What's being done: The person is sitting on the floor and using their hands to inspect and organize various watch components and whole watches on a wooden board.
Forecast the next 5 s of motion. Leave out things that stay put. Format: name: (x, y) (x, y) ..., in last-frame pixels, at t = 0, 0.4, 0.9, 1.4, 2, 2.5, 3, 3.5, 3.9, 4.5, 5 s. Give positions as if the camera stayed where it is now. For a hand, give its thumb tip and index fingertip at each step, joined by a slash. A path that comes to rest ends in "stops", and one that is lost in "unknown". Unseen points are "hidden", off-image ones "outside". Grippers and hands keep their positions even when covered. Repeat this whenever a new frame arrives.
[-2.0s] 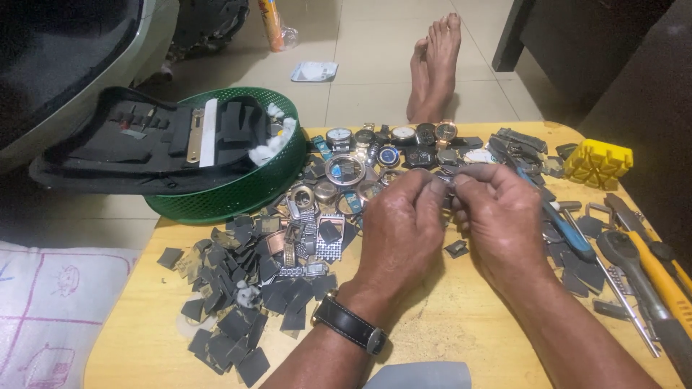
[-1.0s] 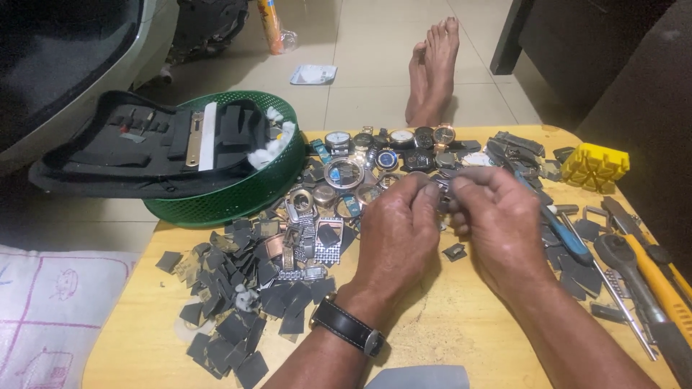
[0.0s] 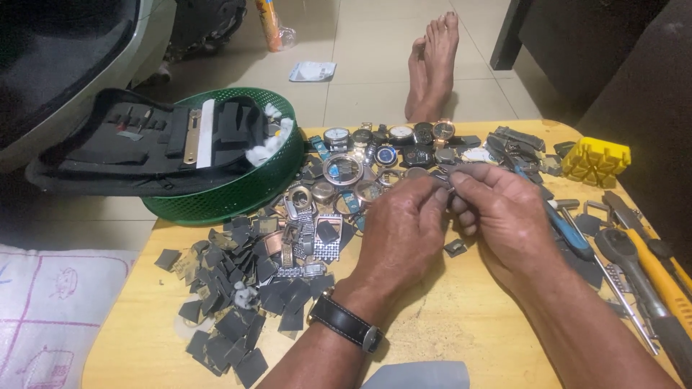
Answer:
left hand: (434, 190)/(453, 195) (428, 190)/(448, 192) (422, 189)/(442, 190) (429, 190)/(445, 184) (423, 188)/(440, 182) (427, 189)/(442, 188) (428, 190)/(439, 184) (423, 188)/(441, 188) (424, 185)/(441, 187) (426, 187)/(442, 194) (426, 189)/(443, 197)

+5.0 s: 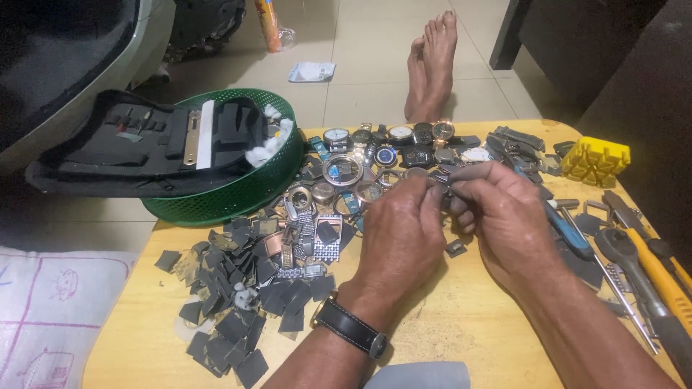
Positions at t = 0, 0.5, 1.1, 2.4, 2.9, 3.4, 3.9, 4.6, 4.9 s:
small metal watch part: (446, 189) (447, 186) (451, 185) (428, 178) (429, 180) hidden hidden (406, 176) (436, 176)
small dark sandpaper piece: (451, 186) (451, 182) (456, 178) (441, 183) (442, 182) (461, 175) (455, 176) (447, 178) (442, 180)
left hand: (425, 188)/(441, 197) (432, 187)/(448, 194) (435, 191)/(455, 188) (413, 172)/(437, 183) (417, 180)/(435, 187) (404, 170)/(413, 175) (406, 170)/(415, 173) (416, 181)/(416, 156) (427, 180)/(433, 177)
right hand: (458, 184)/(452, 178) (458, 180)/(451, 176) (465, 175)/(458, 171) (451, 179)/(444, 169) (455, 179)/(445, 172) (470, 189)/(467, 174) (455, 247)/(454, 251) (452, 189)/(457, 183) (444, 193)/(455, 176)

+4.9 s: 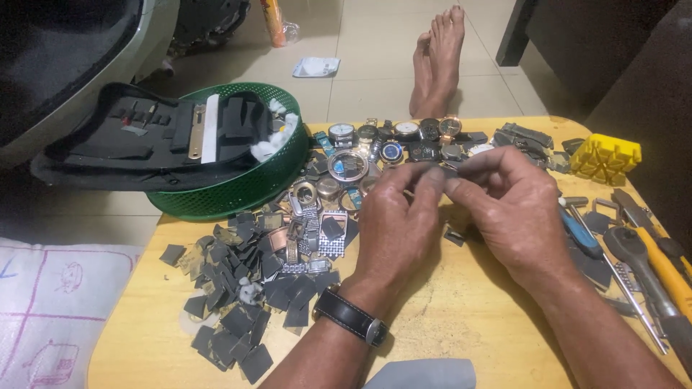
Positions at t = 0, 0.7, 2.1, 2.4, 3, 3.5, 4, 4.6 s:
small metal watch part: (443, 173) (416, 188) (417, 191) (418, 193) hidden hidden hidden (445, 179)
small dark sandpaper piece: (450, 176) (473, 238) (473, 238) (473, 238) (473, 238) (473, 238) hidden hidden
gray sandpaper square: hidden (484, 209) (484, 209) (484, 209) (477, 204) (469, 180) (440, 226) (451, 183)
pink tweezers: (476, 183) (476, 183) (470, 176) (473, 179) (459, 175) (459, 175) (459, 175) hidden
left hand: (434, 177)/(439, 173) (436, 186)/(438, 178) (434, 191)/(436, 180) (435, 193)/(438, 181) (450, 190)/(457, 193) (450, 191)/(457, 198) (426, 181)/(435, 185) (436, 184)/(451, 187)
right hand: (451, 190)/(462, 173) (524, 213)/(531, 184) (497, 219)/(495, 208) (499, 217)/(504, 220) (488, 194)/(488, 184) (474, 191)/(472, 169) (448, 235)/(454, 206) (459, 191)/(457, 186)

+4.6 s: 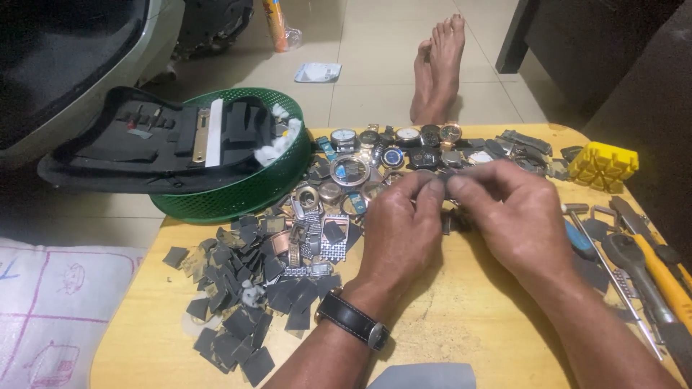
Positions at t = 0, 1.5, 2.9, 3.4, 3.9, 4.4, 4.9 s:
small metal watch part: (444, 182) (454, 200) (450, 197) (447, 196) (454, 202) (457, 205) (453, 197)
left hand: (435, 186)/(450, 190) (443, 207)/(451, 196) (436, 205)/(444, 192) (431, 203)/(440, 191) (442, 205)/(450, 198) (445, 210)/(456, 201) (436, 203)/(447, 194)
right hand: (458, 193)/(456, 188) (459, 179)/(469, 173) (458, 189)/(461, 181) (458, 188)/(460, 179) (459, 185)/(465, 177) (464, 184)/(468, 175) (461, 184)/(464, 180)

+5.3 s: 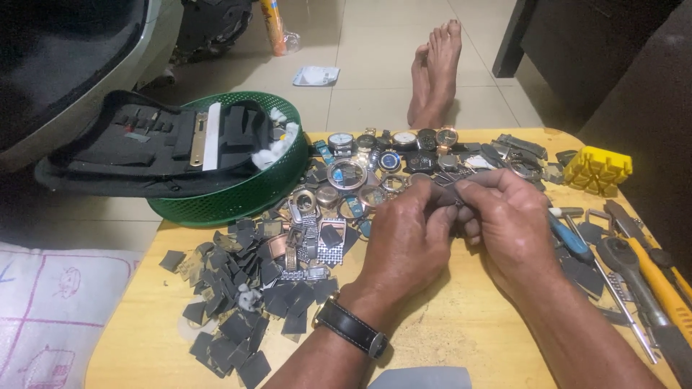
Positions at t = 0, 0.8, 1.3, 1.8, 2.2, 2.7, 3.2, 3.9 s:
small metal watch part: (454, 206) (449, 203) (441, 200) (444, 200) stops
gray sandpaper square: (452, 194) (448, 194) (444, 199) (435, 197) (447, 192) stops
left hand: (440, 210)/(451, 204) (446, 213)/(449, 215) (443, 207)/(444, 197) (430, 206)/(439, 196) (437, 210)/(445, 202) (428, 207)/(439, 197) (434, 208)/(439, 195) (434, 210)/(446, 201)
right hand: (463, 184)/(466, 183) (457, 191)/(460, 184) (454, 196)/(455, 188) (433, 196)/(443, 187) (452, 197)/(455, 181) stops

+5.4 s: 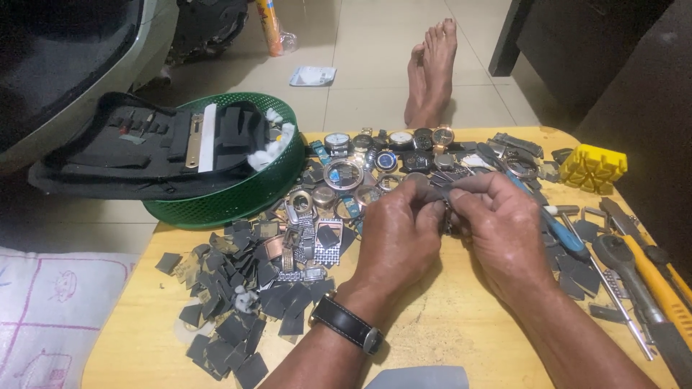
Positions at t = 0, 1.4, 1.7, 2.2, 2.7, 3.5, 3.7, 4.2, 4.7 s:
left hand: (430, 208)/(441, 201) (438, 202)/(445, 195) (439, 204)/(448, 198) (435, 201)/(445, 196) (433, 200)/(446, 199) (432, 198)/(446, 197) (434, 199)/(448, 198) (437, 202)/(452, 202) (423, 196)/(437, 193)
right hand: (459, 197)/(455, 184) (467, 187)/(469, 176) (466, 188)/(467, 175) (461, 190)/(461, 178) stops

